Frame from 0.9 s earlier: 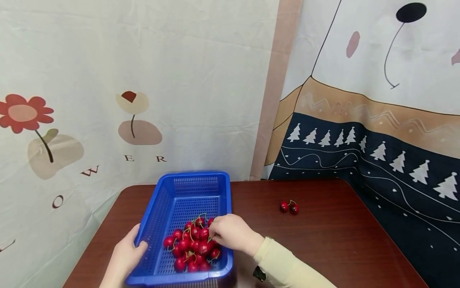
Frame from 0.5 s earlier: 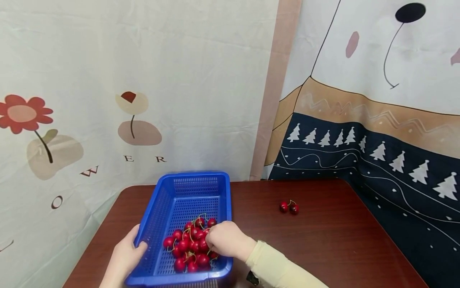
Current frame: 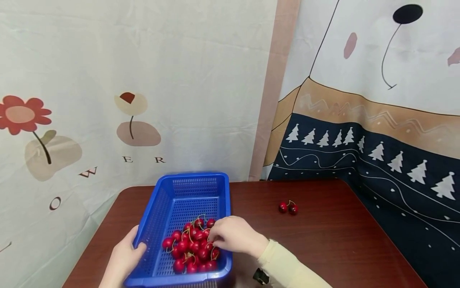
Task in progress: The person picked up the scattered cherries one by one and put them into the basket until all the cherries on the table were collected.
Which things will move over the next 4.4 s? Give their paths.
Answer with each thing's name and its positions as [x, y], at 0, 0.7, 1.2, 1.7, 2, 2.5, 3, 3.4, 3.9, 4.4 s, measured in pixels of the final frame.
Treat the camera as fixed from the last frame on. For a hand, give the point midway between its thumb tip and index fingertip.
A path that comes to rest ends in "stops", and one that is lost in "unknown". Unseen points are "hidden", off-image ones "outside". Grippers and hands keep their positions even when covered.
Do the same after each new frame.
pair of red cherries: [288, 207] [288, 207] [288, 207] [288, 207] [288, 207] [288, 208] [288, 212] [273, 203] [243, 206] hidden
right hand: [205, 243] [251, 202] [276, 191] [284, 192] [287, 197] [287, 203] [286, 206] [272, 197] [243, 198] unknown

